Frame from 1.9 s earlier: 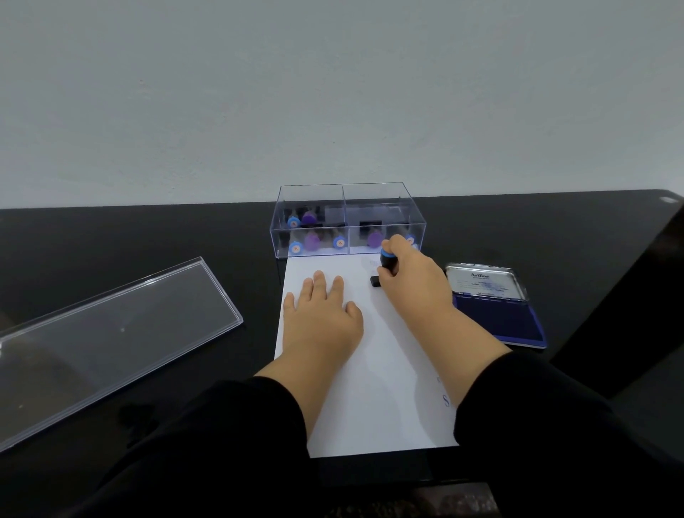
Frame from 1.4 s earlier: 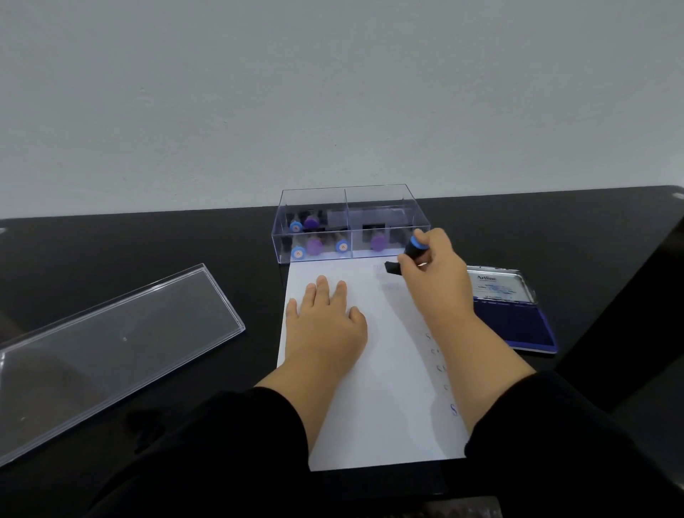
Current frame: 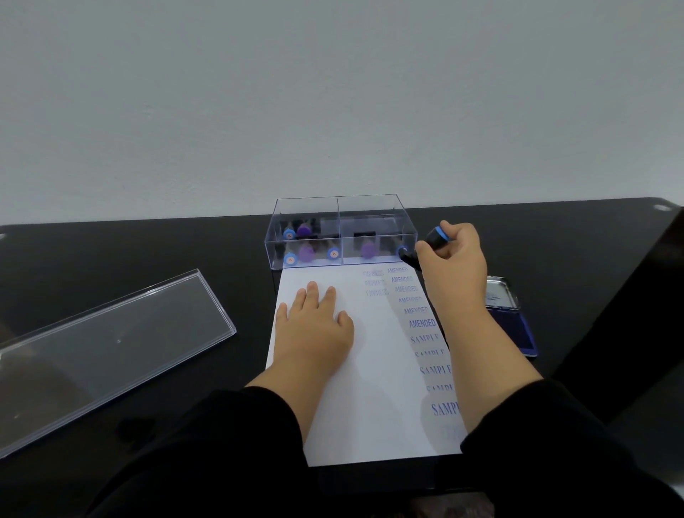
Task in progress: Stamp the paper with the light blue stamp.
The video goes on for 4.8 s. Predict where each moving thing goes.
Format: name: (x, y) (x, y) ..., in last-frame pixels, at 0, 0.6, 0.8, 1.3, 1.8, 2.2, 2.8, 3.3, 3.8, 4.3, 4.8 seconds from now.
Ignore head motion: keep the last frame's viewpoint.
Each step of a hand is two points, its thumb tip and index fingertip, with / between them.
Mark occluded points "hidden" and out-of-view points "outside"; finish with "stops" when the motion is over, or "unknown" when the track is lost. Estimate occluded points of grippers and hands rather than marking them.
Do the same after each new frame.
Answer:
black stamp with light blue cap: (429, 245) (445, 253) (465, 261) (489, 298) (486, 307) (486, 308) (486, 294) (404, 263) (385, 280) stops
right hand: (423, 240)/(438, 220) (439, 248)/(454, 227) (459, 256)/(475, 235) (485, 295)/(488, 274) (483, 305)/(484, 287) (484, 305)/(486, 289) (480, 296)/(487, 271) (397, 265)/(405, 242) (382, 282)/(383, 258) (379, 286)/(380, 264) (380, 285)/(380, 263)

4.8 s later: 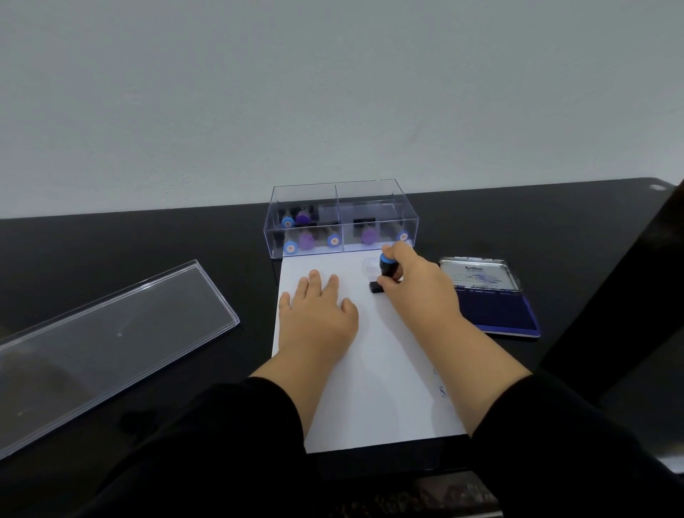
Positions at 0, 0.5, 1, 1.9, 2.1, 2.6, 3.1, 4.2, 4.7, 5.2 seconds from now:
black stamp with light blue cap: (387, 270) (419, 240) (459, 244) (456, 260) (458, 261) (461, 259) (503, 269) (492, 290) stops
left hand: (342, 294)/(330, 266) (342, 294)/(330, 267) (342, 293)/(330, 266) (341, 293)/(330, 267) (341, 294)/(330, 267) (341, 293)/(330, 265) (340, 293)/(329, 266) (347, 307)/(333, 277) (343, 313)/(332, 282) (343, 313)/(333, 281)
right hand: (383, 271)/(382, 249) (408, 242)/(420, 220) (442, 243)/(465, 218) (440, 260)/(465, 233) (443, 261)/(468, 234) (445, 261)/(467, 235) (493, 271)/(507, 245) (486, 293)/(494, 279) stops

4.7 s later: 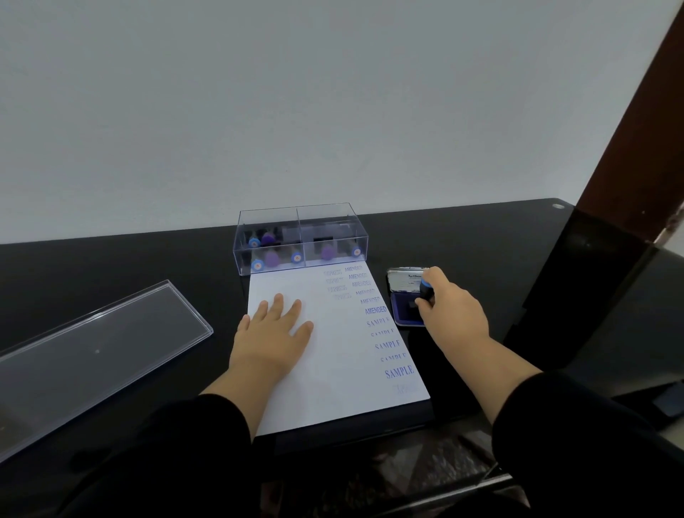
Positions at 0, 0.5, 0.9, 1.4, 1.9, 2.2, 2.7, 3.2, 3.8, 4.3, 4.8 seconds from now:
black stamp with light blue cap: (425, 294) (426, 291) (424, 291) (426, 290) (362, 275) (347, 285) stops
right hand: (422, 296)/(426, 283) (422, 295)/(426, 281) (422, 293)/(425, 279) (423, 294)/(427, 277) (357, 278)/(362, 258) (343, 283)/(344, 266) (345, 289)/(345, 278) (346, 289)/(345, 284) (346, 289)/(346, 282) stops

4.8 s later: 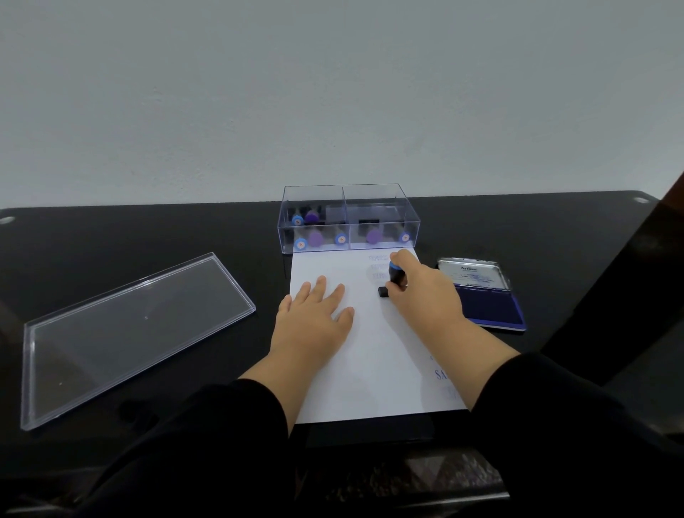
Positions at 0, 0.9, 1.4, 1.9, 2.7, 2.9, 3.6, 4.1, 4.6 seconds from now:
black stamp with light blue cap: (395, 277) (395, 277) (445, 256) (443, 257) (487, 267) (496, 275) (491, 286) stops
right hand: (393, 277)/(393, 264) (392, 277)/(393, 263) (433, 255)/(457, 235) (431, 253)/(456, 235) (483, 266)/(489, 249) (494, 275)/(499, 263) (488, 284)/(493, 276) stops

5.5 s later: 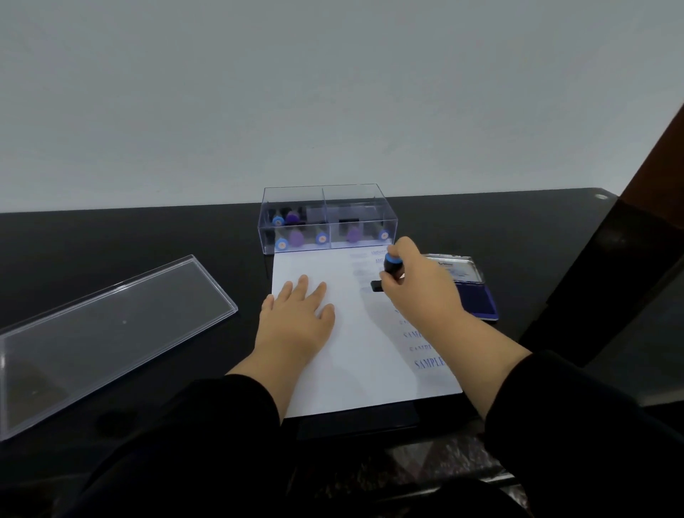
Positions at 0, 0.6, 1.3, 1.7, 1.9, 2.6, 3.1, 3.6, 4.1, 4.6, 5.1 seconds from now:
black stamp with light blue cap: (391, 270) (377, 283) (376, 283) (376, 285) (378, 284) (378, 284) (374, 283) (377, 284) (377, 283) (386, 269) (409, 257)
right hand: (385, 268)/(389, 250) (374, 281)/(374, 275) (374, 281)/(375, 277) (374, 282)/(376, 280) (376, 283)/(377, 279) (374, 282)/(377, 279) (372, 279)/(374, 276) (374, 282)/(376, 276) (376, 282)/(376, 277) (380, 266)/(383, 254) (401, 253)/(416, 238)

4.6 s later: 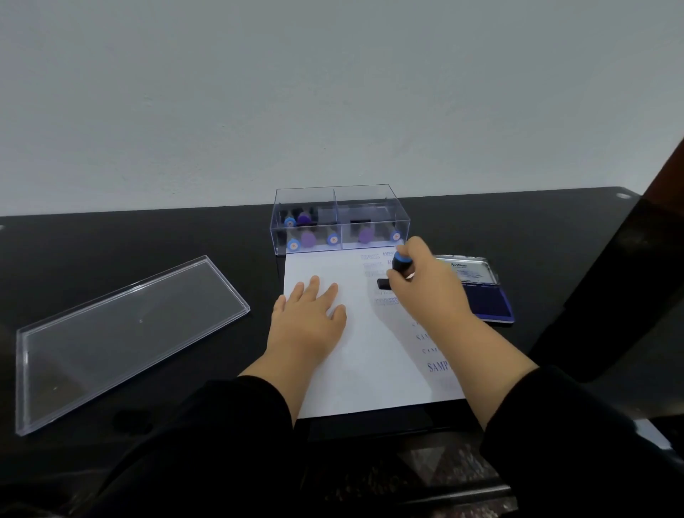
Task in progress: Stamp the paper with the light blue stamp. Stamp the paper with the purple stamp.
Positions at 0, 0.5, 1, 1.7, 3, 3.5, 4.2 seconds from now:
black stamp with light blue cap: (399, 269) (423, 258) (419, 261) (402, 216) (376, 201) (377, 209) (382, 210)
left hand: (339, 300)/(334, 276) (338, 300)/(334, 276) (339, 301)/(332, 276) (333, 269)/(323, 233) (329, 216)/(325, 195) (330, 216)/(325, 195) (330, 223)/(324, 198)
right hand: (393, 266)/(396, 254) (414, 253)/(430, 238) (410, 257)/(429, 240) (392, 217)/(401, 198) (374, 201)/(374, 195) (377, 215)/(372, 205) (367, 198)/(372, 197)

